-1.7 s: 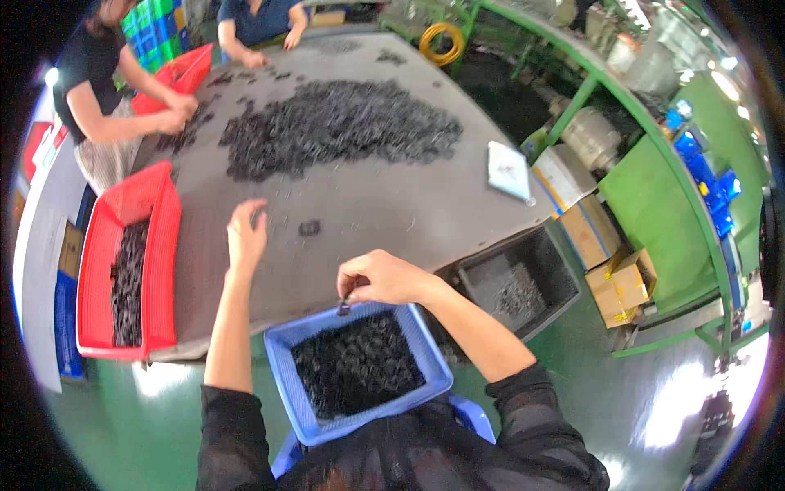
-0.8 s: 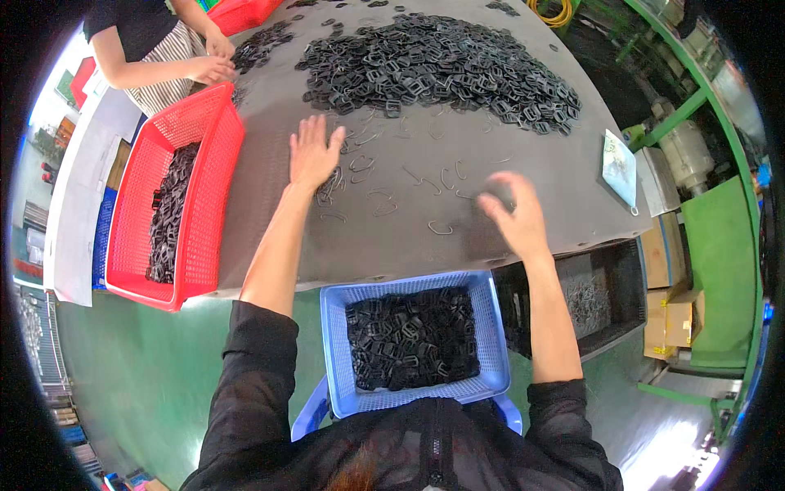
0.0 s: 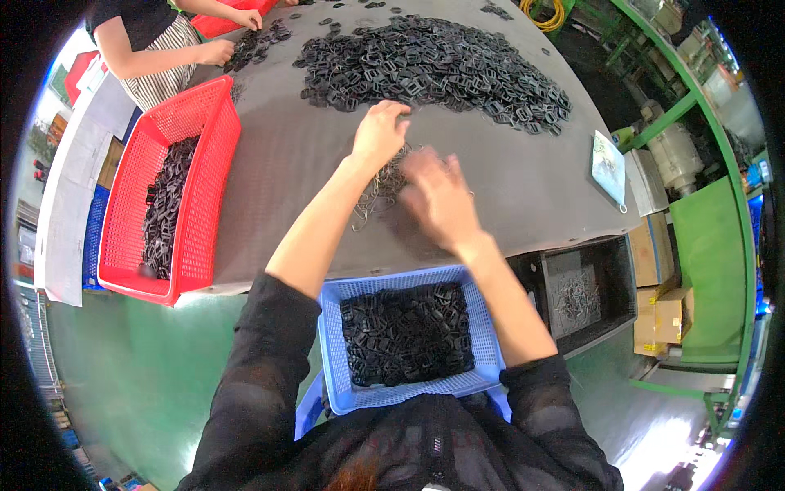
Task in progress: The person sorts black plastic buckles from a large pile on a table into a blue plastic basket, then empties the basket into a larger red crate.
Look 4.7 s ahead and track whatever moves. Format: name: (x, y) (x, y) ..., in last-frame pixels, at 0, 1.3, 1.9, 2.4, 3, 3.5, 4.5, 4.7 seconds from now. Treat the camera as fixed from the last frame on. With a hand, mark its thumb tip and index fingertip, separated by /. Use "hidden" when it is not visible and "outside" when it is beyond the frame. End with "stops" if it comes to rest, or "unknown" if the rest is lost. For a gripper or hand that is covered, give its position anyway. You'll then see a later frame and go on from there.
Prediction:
bunch of small wire hooks: (385, 182) (581, 300) stops
handful of black plastic buckles: hidden hidden hidden (528, 108) (362, 160) (361, 165) (361, 165) (360, 180)
left hand: (402, 121)/(404, 110) (398, 319)/(403, 309) (363, 212)/(364, 187) (411, 173)/(388, 133) (351, 156)/(333, 140) (307, 158)/(310, 143) (310, 174)/(314, 160) (354, 203)/(355, 186)
right hand: (404, 197)/(405, 164) (567, 232)/(576, 222) (581, 246)/(593, 230) (515, 101)/(528, 95) (367, 169)/(368, 145) (448, 137)/(443, 122) (453, 156)/(449, 146) (380, 179)/(375, 164)

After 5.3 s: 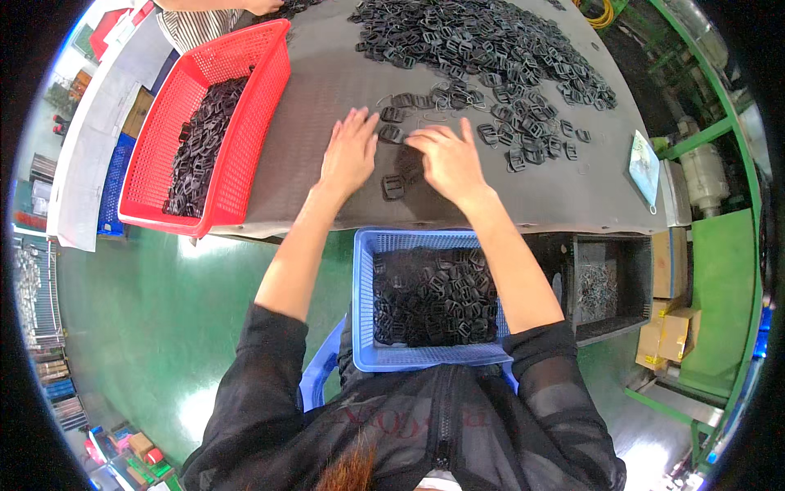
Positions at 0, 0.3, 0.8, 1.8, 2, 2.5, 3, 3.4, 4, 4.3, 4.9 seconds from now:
black plastic buckle: hidden hidden hidden hidden hidden hidden hidden hidden (463, 107) (469, 218) hidden
left hand: (374, 139)/(374, 115) (385, 128)/(385, 108) (394, 121)/(393, 108) (447, 203)/(458, 186) (353, 132)/(356, 117) (379, 94)/(375, 83) (413, 132)/(412, 121) (416, 113)/(414, 109) (415, 120)/(403, 100) (407, 109)/(398, 100) (432, 234)/(434, 227)
right hand: (429, 155)/(411, 142) (432, 132)/(426, 120) (420, 113)/(417, 103) (432, 106)/(427, 86) (459, 94)/(445, 83) (424, 99)/(425, 94) (452, 96)/(456, 90) (442, 122)/(445, 101) (455, 118)/(460, 108) (476, 223)/(465, 211) (489, 111)/(487, 107)

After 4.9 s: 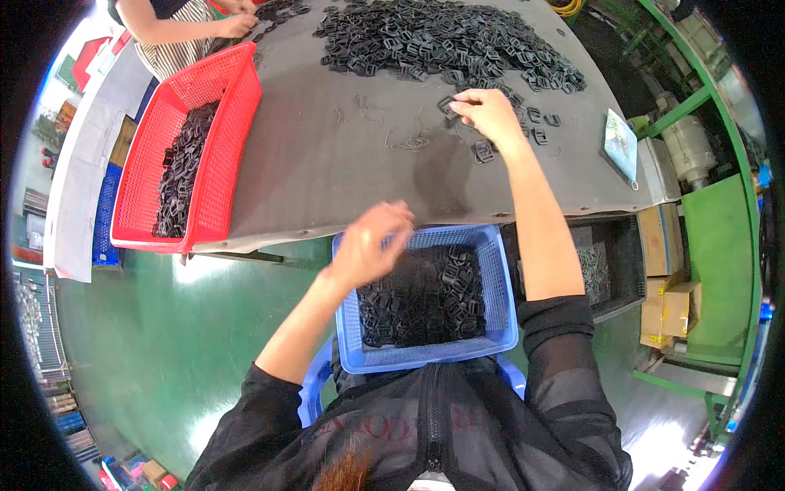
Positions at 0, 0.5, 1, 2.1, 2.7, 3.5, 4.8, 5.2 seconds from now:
black plastic buckle: hidden (444, 125) (406, 123) hidden hidden hidden hidden hidden
black plastic buckle: hidden hidden hidden hidden hidden hidden (498, 127) (445, 185)
left hand: (405, 232)/(406, 224) (443, 140)/(443, 118) (405, 121)/(404, 116) (363, 109)/(366, 96) (331, 98)/(338, 90) (385, 106)/(392, 96) (457, 148)/(460, 136) (427, 187)/(427, 186)
right hand: (453, 106)/(451, 103) (479, 210)/(473, 199) (500, 130)/(500, 129) (469, 124)/(470, 112) (379, 155)/(385, 127) (443, 176)/(450, 171) (485, 125)/(492, 123) (450, 186)/(455, 178)

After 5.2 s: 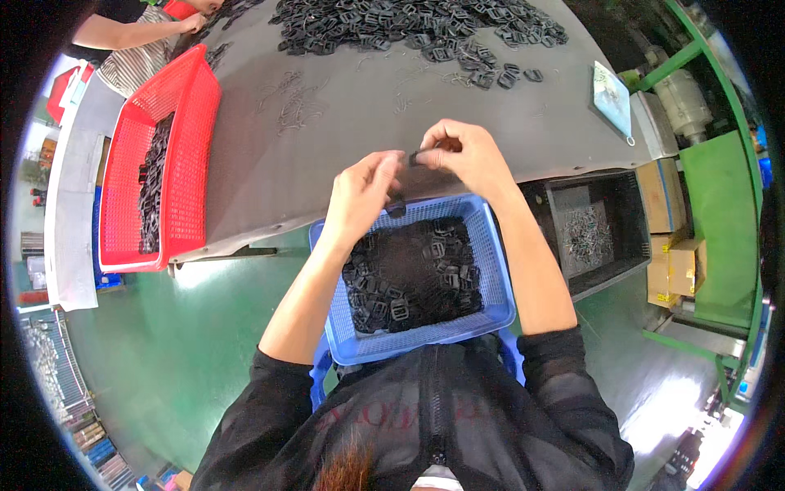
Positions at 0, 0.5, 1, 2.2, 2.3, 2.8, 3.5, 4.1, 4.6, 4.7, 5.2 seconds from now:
black plastic buckle: (417, 158) (468, 181) (523, 205) hidden hidden hidden hidden hidden hidden hidden hidden
small bunch of black plastic buckles: hidden hidden hidden hidden hidden (476, 52) (460, 53) (469, 56) (459, 73) (459, 87) (427, 195)
left hand: (397, 163)/(399, 161) (469, 180)/(465, 170) (524, 200)/(521, 194) (418, 216)/(422, 213) (406, 175)/(411, 170) (331, 108)/(333, 95) (345, 98)/(340, 88) (351, 47)/(354, 43) (368, 80)/(362, 70) (368, 83)/(363, 73) (378, 126)/(379, 119)
right hand: (423, 159)/(427, 150) (489, 187)/(483, 183) (533, 207)/(529, 203) (501, 77)/(522, 58) (462, 81)/(485, 58) (464, 50)/(466, 45) (459, 48)/(457, 46) (468, 47)/(460, 49) (441, 55)/(441, 63) (441, 64)/(439, 72) (414, 160)/(412, 148)

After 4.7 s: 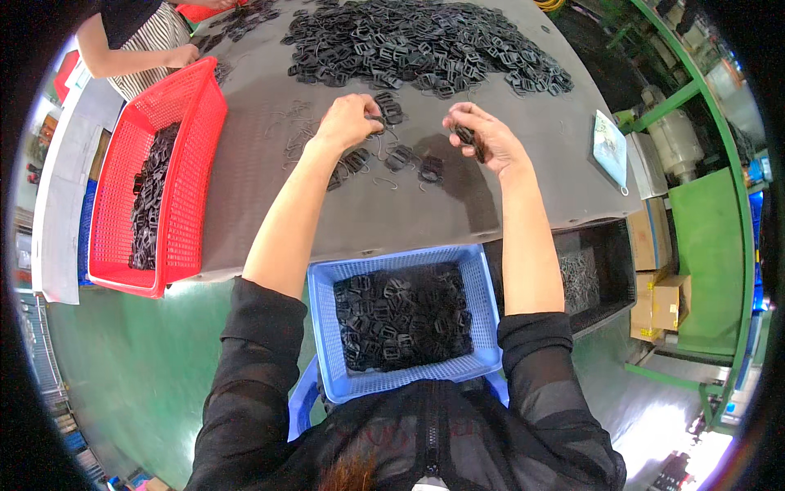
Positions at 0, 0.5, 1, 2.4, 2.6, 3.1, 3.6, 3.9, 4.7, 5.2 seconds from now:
small bunch of black plastic buckles: (469, 137) (430, 246) hidden hidden hidden hidden hidden hidden hidden hidden
bunch of small wire hooks: (303, 133) (303, 133) (303, 133) (303, 133) (303, 133) (359, 146) (376, 165) (447, 160) hidden hidden
left hand: (377, 122)/(373, 110) (387, 173)/(388, 164) (364, 134)/(368, 129) (328, 176)/(323, 154) (338, 171)/(328, 152) (362, 116)/(360, 96) (286, 126)/(293, 110) (243, 157)/(252, 142) (360, 117)/(354, 96) (372, 124)/(357, 90)
right hand: (453, 112)/(450, 120) (421, 212)/(418, 198) (397, 87)/(410, 85) (421, 236)/(419, 219) (435, 200)/(442, 173) (370, 115)/(388, 90) (322, 202)/(316, 167) (429, 140)/(431, 117) (561, 118)/(577, 111) (483, 56)/(500, 48)

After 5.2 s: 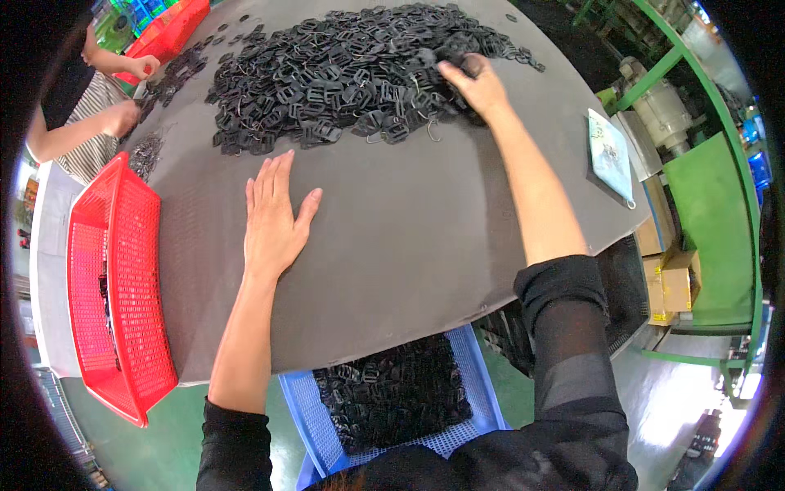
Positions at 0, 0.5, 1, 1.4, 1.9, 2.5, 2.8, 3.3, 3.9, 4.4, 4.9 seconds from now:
handful of black plastic buckles: (456, 61) (264, 174) (351, 228) (341, 215) (323, 236) hidden hidden hidden hidden hidden hidden
left hand: (311, 194)/(285, 154) (242, 179)/(225, 162) (282, 224)/(248, 199) (327, 207)/(316, 186) (309, 244)/(292, 221) (277, 251)/(259, 227) (252, 246)/(250, 233) (239, 247)/(237, 231) (233, 201)/(219, 196) (180, 241)/(192, 238) (228, 284)/(229, 281)
right hand: (440, 68)/(460, 51) (282, 180)/(279, 147) (402, 128)/(397, 102) (349, 240)/(344, 184) (346, 227)/(333, 196) (425, 227)/(451, 192) (381, 181)/(376, 170) (303, 240)/(292, 227) (259, 216)/(262, 205) (327, 185)/(333, 178) (377, 191)/(381, 189)

